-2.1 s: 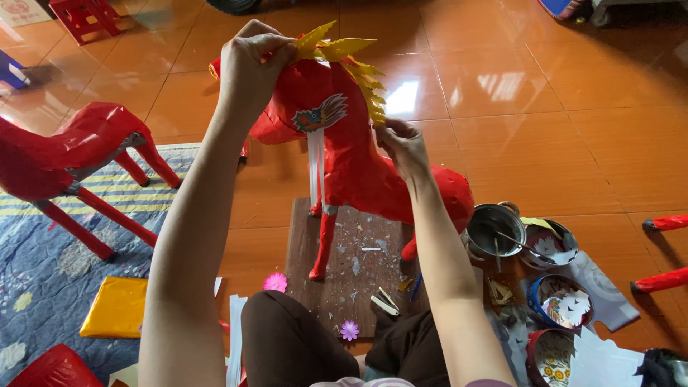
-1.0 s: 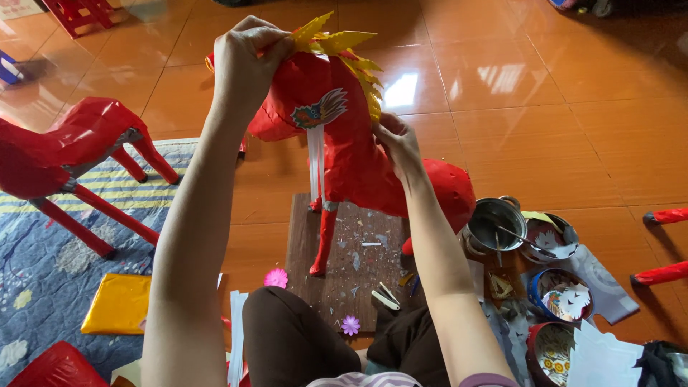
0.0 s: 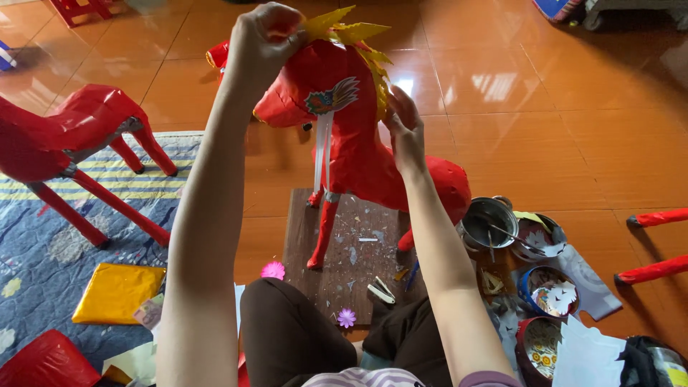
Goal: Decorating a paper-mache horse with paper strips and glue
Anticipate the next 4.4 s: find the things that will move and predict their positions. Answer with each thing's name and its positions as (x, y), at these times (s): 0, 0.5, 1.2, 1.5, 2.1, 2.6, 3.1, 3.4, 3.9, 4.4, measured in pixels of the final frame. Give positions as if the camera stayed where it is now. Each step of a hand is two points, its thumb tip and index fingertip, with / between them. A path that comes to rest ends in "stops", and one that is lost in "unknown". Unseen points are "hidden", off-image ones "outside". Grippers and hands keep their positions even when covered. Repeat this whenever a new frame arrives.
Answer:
red paper-mache horse with yellow mane: (363, 161) (362, 167) (390, 165) (401, 159) (376, 141) (350, 185) (348, 184) (355, 188) (364, 187) (363, 189)
thin glue brush: (491, 243) (491, 243) (491, 243) (491, 243) (491, 243) (491, 243) (491, 243) (491, 243) (498, 232) (477, 238)
left hand: (308, 34)/(305, 21) (295, 40)/(305, 30) (331, 249)/(327, 226) (346, 253)/(344, 248) (320, 260)/(322, 257) (329, 262)/(320, 256) (320, 259)/(314, 259) (326, 264)/(319, 259) (314, 262)/(307, 256) (318, 266)/(312, 262)
right hand: (384, 112)/(392, 88) (377, 118)/(382, 98) (365, 263)/(368, 259) (315, 214)/(326, 193) (330, 187)/(336, 186) (396, 204)/(400, 190) (397, 197)/(398, 190) (413, 215)/(419, 194) (502, 245)/(502, 241) (481, 253)/(477, 251)

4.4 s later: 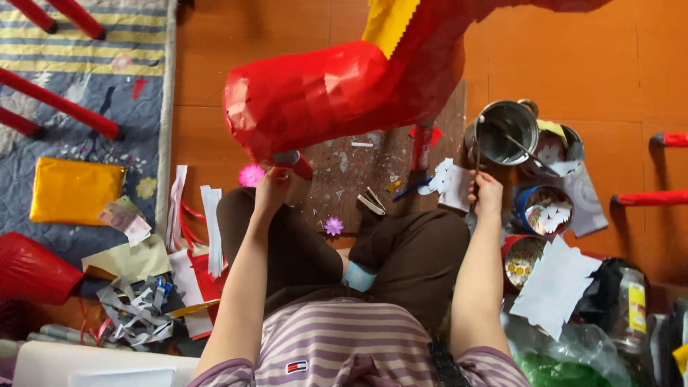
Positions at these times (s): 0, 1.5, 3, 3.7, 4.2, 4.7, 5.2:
red paper-mache horse with yellow mane: (349, 91) (327, 89) stops
thin glue brush: (477, 156) (430, 106) (256, 192) (243, 201) (285, 197) (318, 188) (499, 157)
red fringed paper strip: hidden hidden (149, 172) (243, 206) (266, 180) (296, 183) (247, 193)
left hand: (292, 178)/(286, 172) (292, 167)/(282, 160) (146, 175)/(148, 173) (228, 177)/(237, 162) (261, 176)/(259, 158) (297, 176)/(298, 159) (232, 188)/(226, 171)
right hand: (477, 174)/(473, 171) (433, 154)/(443, 145) (313, 211)/(308, 206) (301, 218)/(291, 206) (327, 221)/(316, 211) (363, 222)/(358, 213) (485, 173)/(490, 168)

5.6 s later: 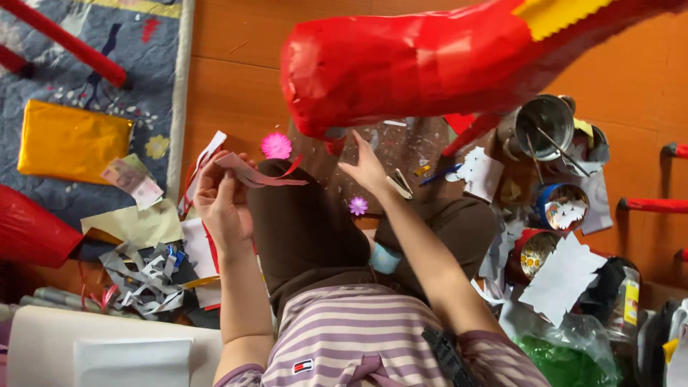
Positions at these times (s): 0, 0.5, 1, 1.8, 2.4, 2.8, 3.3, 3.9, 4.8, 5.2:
red paper-mache horse with yellow mane: (430, 65) (460, 59) (548, 90) (542, 82) (537, 77) (520, 75) (494, 74) (427, 61) (414, 40) (420, 70)
red fringed paper strip: (253, 173) (252, 169) (396, 146) hidden hidden hidden hidden hidden hidden hidden
left hand: (232, 171)/(223, 154) (235, 165)/(227, 147) (396, 132)/(403, 121) (451, 130)/(467, 117) (460, 168)/(473, 111) (443, 176)/(444, 124) (362, 190)/(356, 157) (325, 135)/(312, 128) (307, 101)/(306, 102) (302, 26)/(297, 23)
right hand: (341, 164)/(356, 134) (327, 150)/(336, 146) (393, 196)/(399, 176) (408, 192)/(415, 180) (408, 189)/(416, 169) (402, 189)/(413, 163) (368, 184)/(372, 169) (449, 136)/(465, 126) (447, 123)/(462, 115) (446, 134)/(458, 119)

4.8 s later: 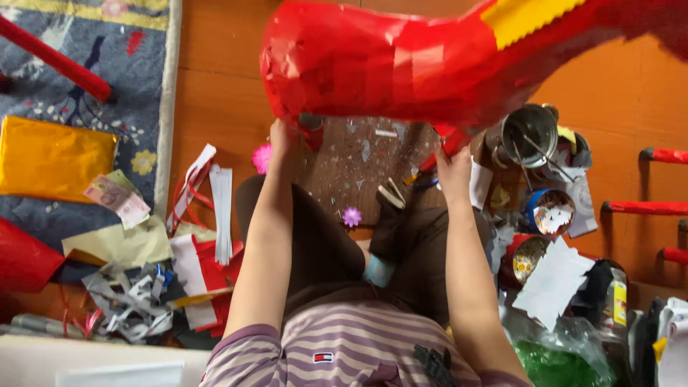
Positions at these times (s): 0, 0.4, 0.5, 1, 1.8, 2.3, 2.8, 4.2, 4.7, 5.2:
red paper-mache horse with yellow mane: (403, 67) (412, 100) (416, 103) (411, 95) (419, 70) (419, 70) (419, 70) (419, 70) (419, 70) (436, 71)
white fringed paper strip: hidden hidden hidden hidden (234, 221) (232, 220) (237, 187) (464, 208) (607, 166) (642, 127)
left hand: (295, 123)/(295, 123) (290, 49)/(284, 45) (287, 35)/(282, 31) (289, 72)/(285, 64) (198, 215)/(198, 211) (242, 189)/(229, 185) (231, 189)/(233, 190) (473, 207)/(478, 197) (657, 125)/outside outside
right hand: (437, 145)/(451, 136) (436, 155)/(447, 140) (440, 161)/(449, 149) (437, 147)/(443, 136) (472, 209)/(477, 206) (475, 214)/(472, 222) (474, 214)/(473, 220) (495, 216)/(507, 207) outside outside

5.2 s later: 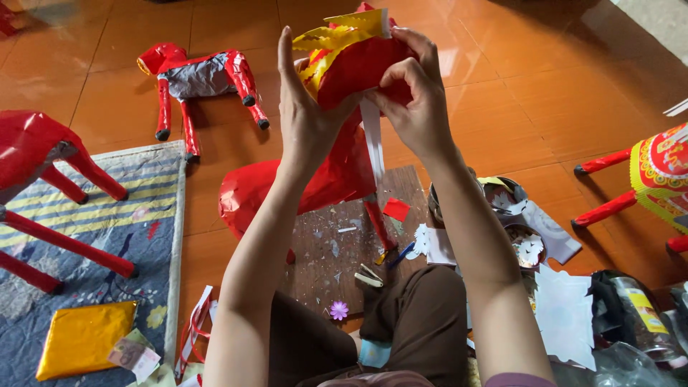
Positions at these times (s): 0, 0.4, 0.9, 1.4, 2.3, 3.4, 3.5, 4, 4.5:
red paper-mache horse with yellow mane: (333, 161) (331, 163) (316, 160) stops
colorful paper eye cutout: hidden hidden hidden hidden (527, 244) (439, 190) (432, 194) (436, 193) (389, 217)
left hand: (361, 92)/(285, 34) (357, 90)/(287, 35) (291, 181)/(256, 165) (275, 282)/(274, 276) (283, 275)/(282, 275) (279, 276)/(279, 276) (279, 277)/(279, 277) (282, 277)/(281, 277) (397, 248)/(389, 226)
right hand: (366, 89)/(386, 86) (378, 87)/(399, 82) (478, 231)/(479, 231) (511, 295)/(510, 295) (515, 256)/(510, 257) (443, 190)/(439, 191) (434, 192)/(432, 198) (441, 197)/(440, 191) (397, 229)/(391, 223)

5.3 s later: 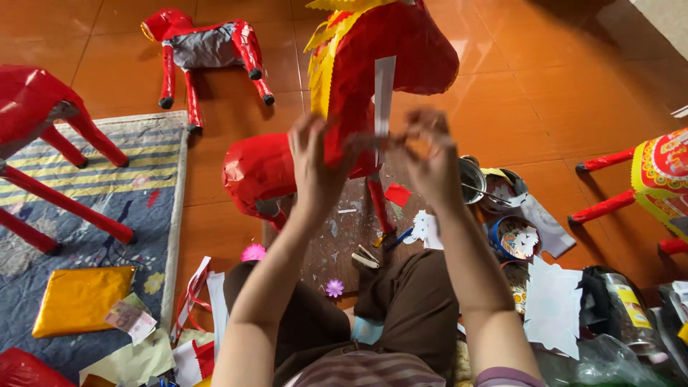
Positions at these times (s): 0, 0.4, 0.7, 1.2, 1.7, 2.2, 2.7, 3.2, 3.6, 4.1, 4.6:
red paper-mache horse with yellow mane: (333, 134) (340, 136) (341, 132) (340, 130) (331, 137) (314, 147) (278, 157) (336, 116) (331, 107) (330, 89) (330, 89)
colorful paper eye cutout: (373, 142) (375, 63) (377, 63) (375, 63) (363, 65) (363, 65) (363, 65) (363, 65) hidden hidden hidden
left hand: (359, 145)/(334, 121) (371, 61)/outside (369, 57)/outside (364, 53)/outside (323, 62)/(273, 7) (325, 257)/(319, 242) (339, 267)/(329, 257) (310, 222)/(303, 208) (309, 213)/(303, 201) (286, 250)/(279, 239) (284, 253)/(284, 252)
right hand: (390, 140)/(396, 140) (395, 62)/(408, 70) (397, 62)/(425, 43) (392, 62)/outside (424, 106)/(478, 59) (360, 216)/(364, 195) (342, 215)/(344, 183) (357, 198)/(362, 195) (359, 191)/(362, 177) (429, 197)/(435, 190) (464, 211)/(465, 206)

